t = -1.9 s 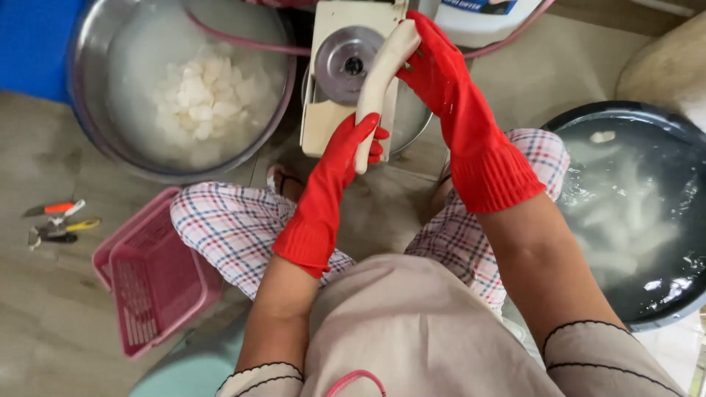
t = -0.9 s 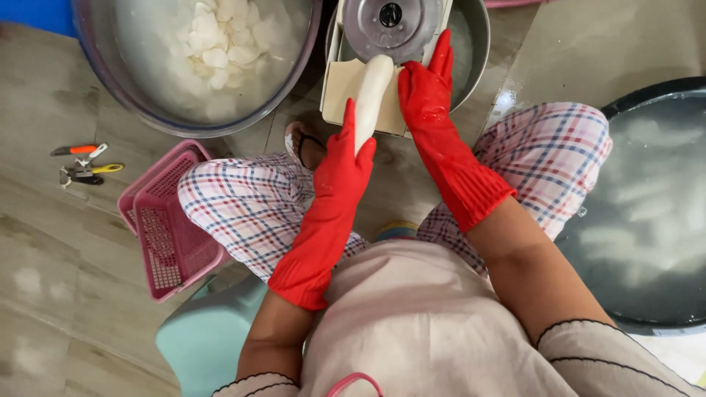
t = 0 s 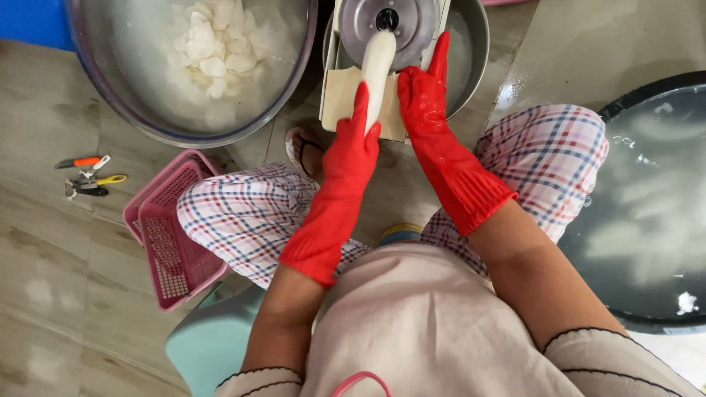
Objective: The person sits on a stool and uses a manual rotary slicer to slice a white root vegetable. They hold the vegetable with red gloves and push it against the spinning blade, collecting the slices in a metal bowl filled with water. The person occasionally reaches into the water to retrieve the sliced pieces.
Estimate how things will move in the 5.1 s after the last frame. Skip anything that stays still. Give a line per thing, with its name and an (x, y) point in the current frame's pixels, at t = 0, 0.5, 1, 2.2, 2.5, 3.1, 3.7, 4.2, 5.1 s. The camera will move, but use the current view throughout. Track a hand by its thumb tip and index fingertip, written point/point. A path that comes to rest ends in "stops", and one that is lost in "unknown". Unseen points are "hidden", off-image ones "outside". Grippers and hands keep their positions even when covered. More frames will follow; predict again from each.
peeled white root vegetable: (374, 83) (377, 88) (377, 91) (376, 89) (372, 113) (375, 85) (375, 73) (376, 80) (368, 128)
left hand: (376, 127)/(360, 91) (379, 135)/(363, 99) (378, 137)/(361, 101) (378, 137)/(359, 101) (374, 159)/(358, 124) (379, 133)/(361, 97) (379, 119)/(360, 82) (379, 127)/(360, 91) (370, 173)/(353, 140)
right hand: (403, 72)/(396, 81) (405, 76)/(398, 86) (405, 76)/(397, 83) (406, 75)/(399, 84) (404, 74)/(397, 81) (405, 73)/(398, 82) (402, 74)/(395, 83) (404, 74)/(396, 82) (411, 71)/(447, 36)

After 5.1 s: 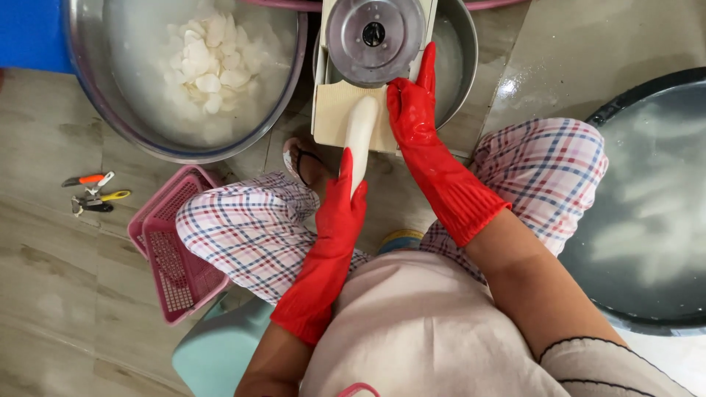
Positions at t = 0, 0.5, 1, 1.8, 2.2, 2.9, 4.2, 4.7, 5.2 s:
peeled white root vegetable: (359, 141) (356, 142) (359, 127) (362, 109) (358, 139) (364, 106) (362, 99) (364, 86) (366, 80)
left hand: (363, 185)/(345, 154) (359, 187)/(343, 154) (363, 173)/(347, 139) (367, 155)/(348, 121) (361, 182)/(344, 148) (368, 152)/(351, 118) (367, 143)/(349, 107) (369, 130)/(350, 94) (371, 122)/(352, 85)
right hand: (398, 85)/(431, 49) (398, 87)/(429, 52) (397, 86)/(432, 50) (391, 88)/(385, 97) (391, 86)/(388, 100) (390, 88)/(386, 96) (391, 88)/(384, 92) (391, 87)/(386, 97) (390, 88)/(385, 99)

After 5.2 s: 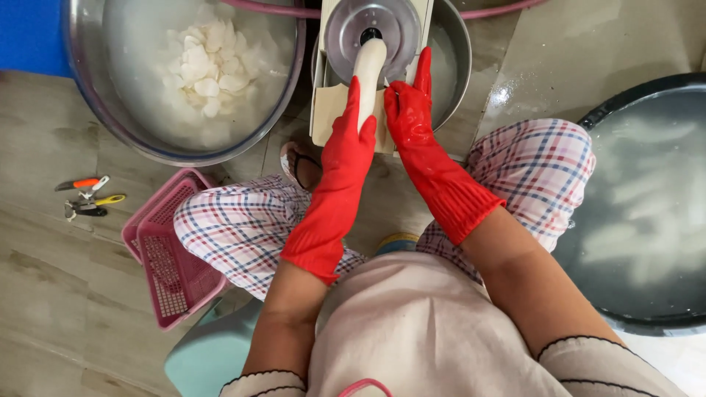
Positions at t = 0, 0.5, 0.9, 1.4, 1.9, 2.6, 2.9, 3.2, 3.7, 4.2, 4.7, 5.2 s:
peeled white root vegetable: (367, 81) (365, 83) (359, 125) (357, 133) (357, 139) (364, 110) (360, 115) (361, 96) (360, 112) (359, 123) (358, 116) (351, 139)
left hand: (372, 121)/(354, 85) (370, 123)/(351, 89) (361, 166)/(345, 133) (361, 175)/(343, 142) (360, 182)/(343, 149) (367, 151)/(350, 116) (363, 157)/(345, 123) (365, 135)/(347, 102) (363, 152)/(345, 119) (362, 162)/(345, 128) (363, 152)/(341, 116) (355, 179)/(341, 147)
right hand: (391, 88)/(386, 99) (391, 88)/(386, 93) (391, 87)/(385, 97) (397, 83)/(427, 48) (395, 85)/(429, 51) (389, 88)/(384, 89) (390, 88)/(383, 89) (388, 89)/(384, 99) (389, 87)/(385, 98) (393, 85)/(419, 51) (390, 92)/(396, 86) (395, 96)/(397, 69)

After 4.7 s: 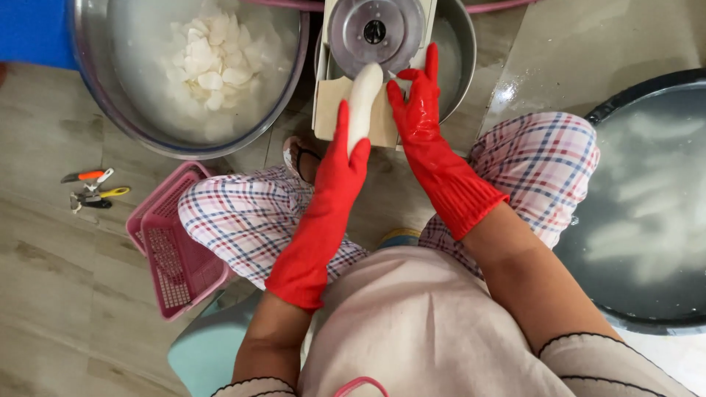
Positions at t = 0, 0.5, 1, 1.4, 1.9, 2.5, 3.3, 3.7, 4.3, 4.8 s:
peeled white root vegetable: (360, 107) (352, 131) (362, 86) (354, 130) (354, 127) (356, 122) (365, 64) (361, 87) (363, 74) (360, 88)
left hand: (364, 143)/(342, 107) (356, 171)/(342, 139) (365, 127)/(351, 93) (356, 171)/(342, 140) (355, 166)/(341, 134) (359, 162)/(344, 130) (366, 101)/(352, 65) (364, 126)/(349, 92) (366, 112)/(350, 77) (364, 124)/(349, 92)
right hand: (392, 83)/(398, 77) (396, 88)/(399, 60) (386, 89)/(388, 59) (385, 90)/(391, 57) (384, 88)/(388, 81) (389, 73)/(411, 40) (387, 84)/(377, 76) (386, 82)/(378, 71) (386, 85)/(377, 77) (391, 78)/(411, 44)

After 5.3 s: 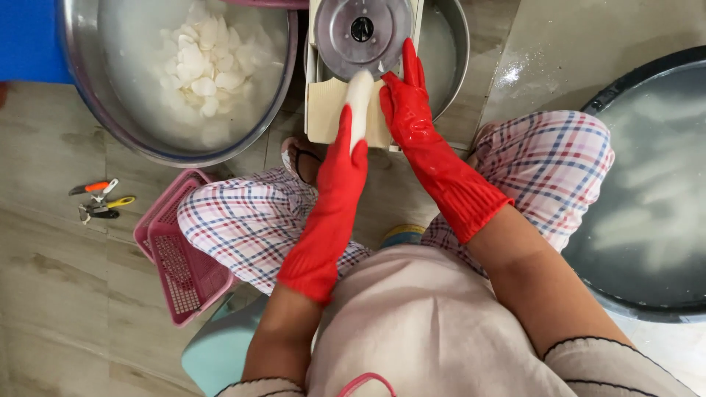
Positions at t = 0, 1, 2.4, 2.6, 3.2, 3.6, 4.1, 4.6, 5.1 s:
peeled white root vegetable: (357, 107) (355, 129) (361, 72) (356, 128) (353, 124) (355, 109) (360, 87) (360, 73) (362, 59)
left hand: (363, 143)/(345, 112) (359, 164)/(342, 132) (362, 108)/(346, 70) (359, 161)/(343, 128) (358, 154)/(341, 122) (358, 144)/(342, 110) (361, 123)/(347, 85) (361, 108)/(346, 70) (365, 90)/(347, 55)

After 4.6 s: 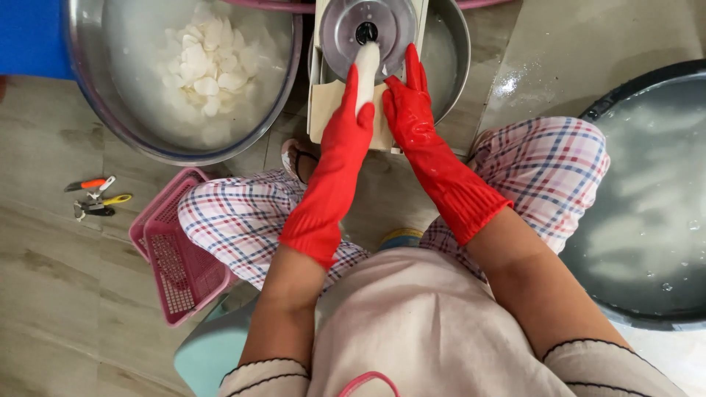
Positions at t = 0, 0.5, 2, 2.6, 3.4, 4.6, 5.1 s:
peeled white root vegetable: (365, 74) (367, 60) (368, 82) (358, 125) (369, 81) (362, 71) (365, 62)
left hand: (365, 108)/(351, 70) (370, 91)/(353, 56) (370, 113)/(355, 78) (364, 156)/(342, 121) (371, 118)/(359, 83) (358, 104)/(350, 66) (362, 93)/(352, 58)
right hand: (394, 85)/(411, 47) (393, 86)/(409, 48) (395, 80)/(412, 46) (389, 91)/(390, 78) (389, 94)/(388, 59) stops

